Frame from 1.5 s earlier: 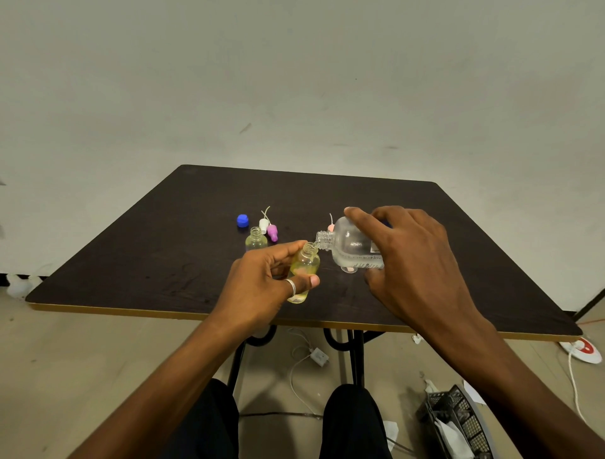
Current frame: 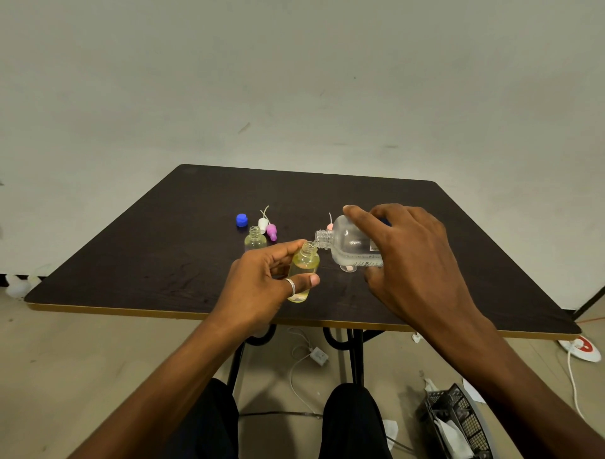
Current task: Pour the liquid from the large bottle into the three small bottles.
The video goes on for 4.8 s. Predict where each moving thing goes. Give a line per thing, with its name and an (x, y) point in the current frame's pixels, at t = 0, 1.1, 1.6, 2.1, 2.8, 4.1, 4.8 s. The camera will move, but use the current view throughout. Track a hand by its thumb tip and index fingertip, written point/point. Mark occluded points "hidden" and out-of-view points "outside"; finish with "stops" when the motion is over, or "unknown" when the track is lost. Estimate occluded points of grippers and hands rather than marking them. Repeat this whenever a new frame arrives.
large clear plastic bottle: (370, 241) (369, 242) (369, 242) (365, 245) (413, 230) (425, 224) (387, 236)
small yellowish bottle: (302, 273) (306, 274) (307, 273) (304, 268) (301, 248) stops
small clear bottle: (348, 267) (348, 267) (348, 267) (348, 267) (348, 267) (363, 243) (339, 227)
left hand: (316, 282)/(306, 242) (317, 282)/(310, 244) (318, 282)/(310, 244) (315, 274)/(307, 238) (310, 250)/(296, 227) (366, 263)/(339, 223) (338, 269)/(312, 211)
right hand: (360, 267)/(353, 204) (362, 267)/(354, 205) (363, 266)/(353, 206) (350, 271)/(359, 211) (387, 231)/(414, 194) (402, 222)/(428, 187) (364, 251)/(380, 196)

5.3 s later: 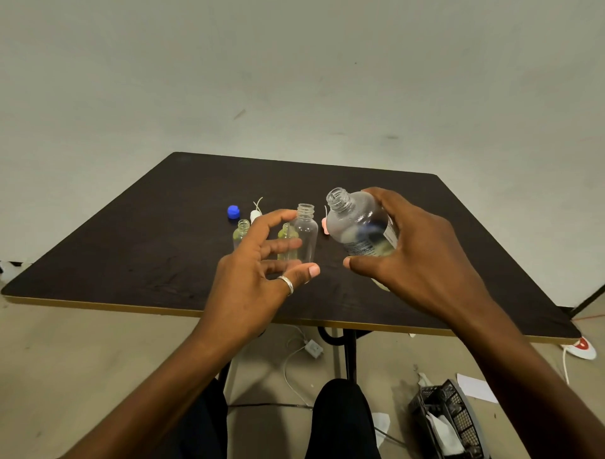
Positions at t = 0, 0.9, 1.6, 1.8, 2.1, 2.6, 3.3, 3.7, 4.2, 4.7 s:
large clear plastic bottle: (367, 230) (369, 226) (375, 224) (376, 225) (376, 224) (376, 225) (378, 226) (381, 227) stops
small clear bottle: (302, 237) (301, 244) (298, 251) (298, 253) (297, 254) (298, 255) (301, 256) (304, 256) (302, 259) (300, 261)
left hand: (320, 275)/(299, 212) (312, 276)/(295, 212) (308, 278)/(295, 216) (308, 277)/(296, 216) (307, 278)/(295, 217) (307, 279)/(296, 219) (306, 281)/(295, 221) (306, 282)/(296, 223) (304, 285)/(296, 227) (304, 286)/(295, 228)
right hand: (343, 260)/(358, 198) (357, 259)/(368, 187) (371, 256)/(370, 186) (371, 254)/(370, 186) (374, 253)/(368, 186) (372, 251)/(367, 184) (372, 251)/(365, 185) (374, 254)/(365, 188) (372, 256)/(362, 191) (369, 258)/(360, 192)

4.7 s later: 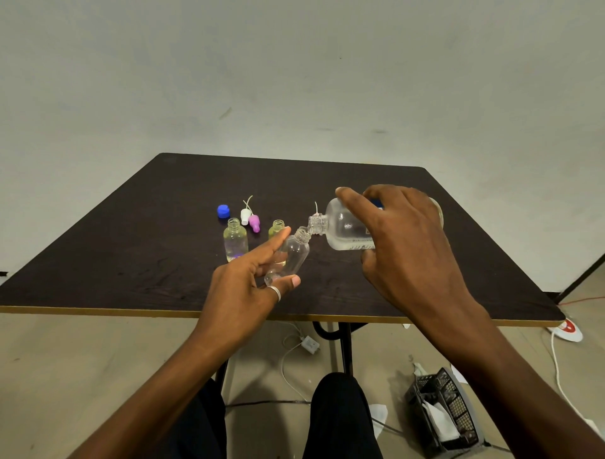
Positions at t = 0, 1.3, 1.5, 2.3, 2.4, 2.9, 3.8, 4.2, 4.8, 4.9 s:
right hand: (359, 251)/(348, 186) (360, 258)/(346, 196) (359, 258)/(345, 196) (356, 258)/(344, 196) (357, 258)/(345, 197) (358, 260)/(344, 200) (356, 266)/(342, 204) stops

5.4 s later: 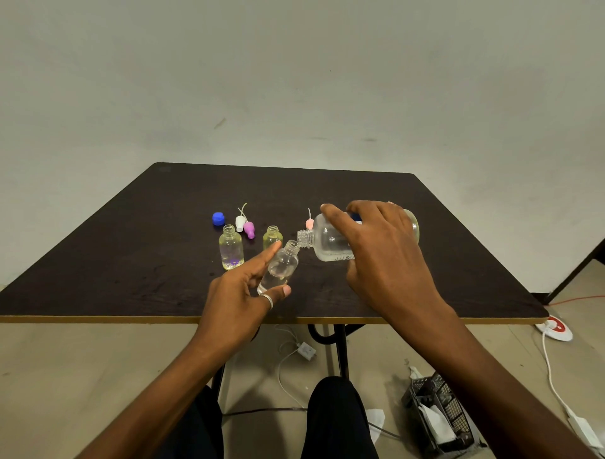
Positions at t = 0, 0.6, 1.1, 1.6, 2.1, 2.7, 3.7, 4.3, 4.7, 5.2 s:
large clear plastic bottle: (357, 235) (357, 235) (357, 236) (356, 236) (357, 235) (357, 236) (355, 235) (354, 235) (351, 238) (340, 236)
left hand: (286, 289)/(276, 237) (286, 290)/(276, 237) (286, 290)/(276, 237) (285, 290)/(275, 239) (286, 290)/(275, 239) (285, 290)/(275, 238) (289, 292)/(278, 245) (293, 295)/(282, 251) (296, 292)/(284, 251) (292, 281)/(276, 237)
right hand: (347, 270)/(333, 209) (348, 270)/(333, 209) (348, 269)/(333, 208) (348, 271)/(333, 210) (348, 271)/(333, 210) (346, 269)/(331, 208) (347, 271)/(331, 208) (347, 270)/(329, 209) (342, 267)/(327, 206) (333, 263)/(342, 207)

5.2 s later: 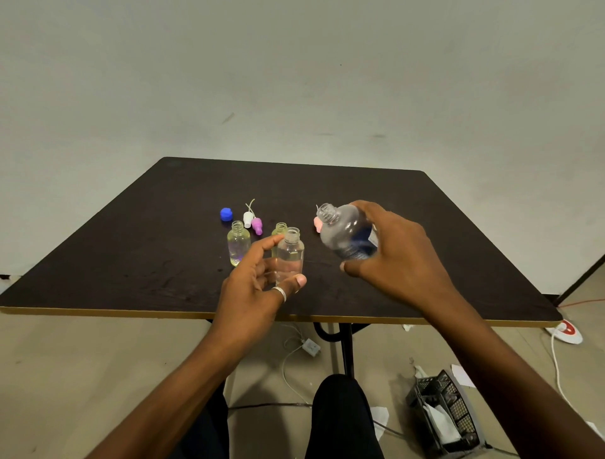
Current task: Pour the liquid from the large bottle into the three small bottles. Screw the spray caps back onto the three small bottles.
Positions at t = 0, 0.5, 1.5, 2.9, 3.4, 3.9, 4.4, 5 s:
large clear plastic bottle: (352, 235) (396, 228) (391, 226) (357, 214) stops
small clear bottle: (289, 257) (323, 234) (334, 236) (313, 237) stops
white spray cap: (248, 219) (248, 219) (248, 219) (248, 219) (248, 219) (248, 219) (243, 217) (257, 178)
left hand: (301, 279)/(285, 234) (334, 257)/(321, 230) (341, 251)/(326, 233) (337, 265)/(304, 235) (272, 263)/(242, 236) (263, 254)/(227, 223) (255, 252)/(232, 227) (251, 250)/(235, 229)
right hand: (342, 262)/(352, 204) (374, 238)/(402, 205) (366, 242)/(396, 222) (353, 271)/(398, 244) (292, 220)/(298, 214) (249, 219)/(239, 204) (247, 221)/(236, 211) (257, 176)/(250, 176)

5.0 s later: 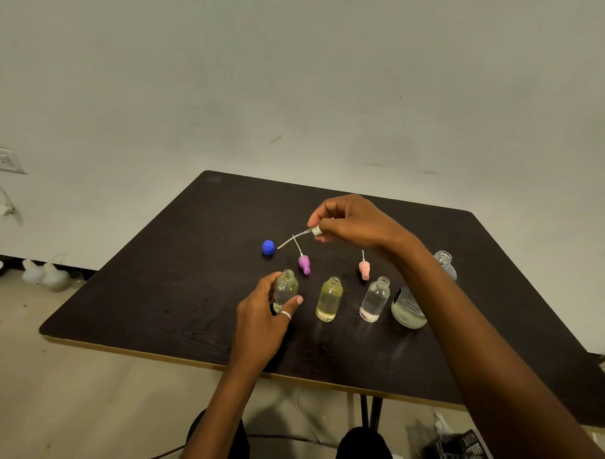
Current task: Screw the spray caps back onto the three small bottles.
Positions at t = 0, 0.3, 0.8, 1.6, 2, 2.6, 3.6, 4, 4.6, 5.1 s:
white spray cap: (318, 230) (328, 220) (305, 237) (288, 269) stops
purple spray cap: (304, 264) (294, 266) (268, 269) stops
right hand: (317, 227)/(310, 227) (322, 229)/(316, 217) (304, 248)/(291, 238) (288, 274)/(276, 268) (269, 267)/(304, 262) (291, 272)/(274, 268) (276, 271)/(284, 265) (282, 269)/(293, 268) (286, 273)/(281, 266) (285, 270)/(293, 266)

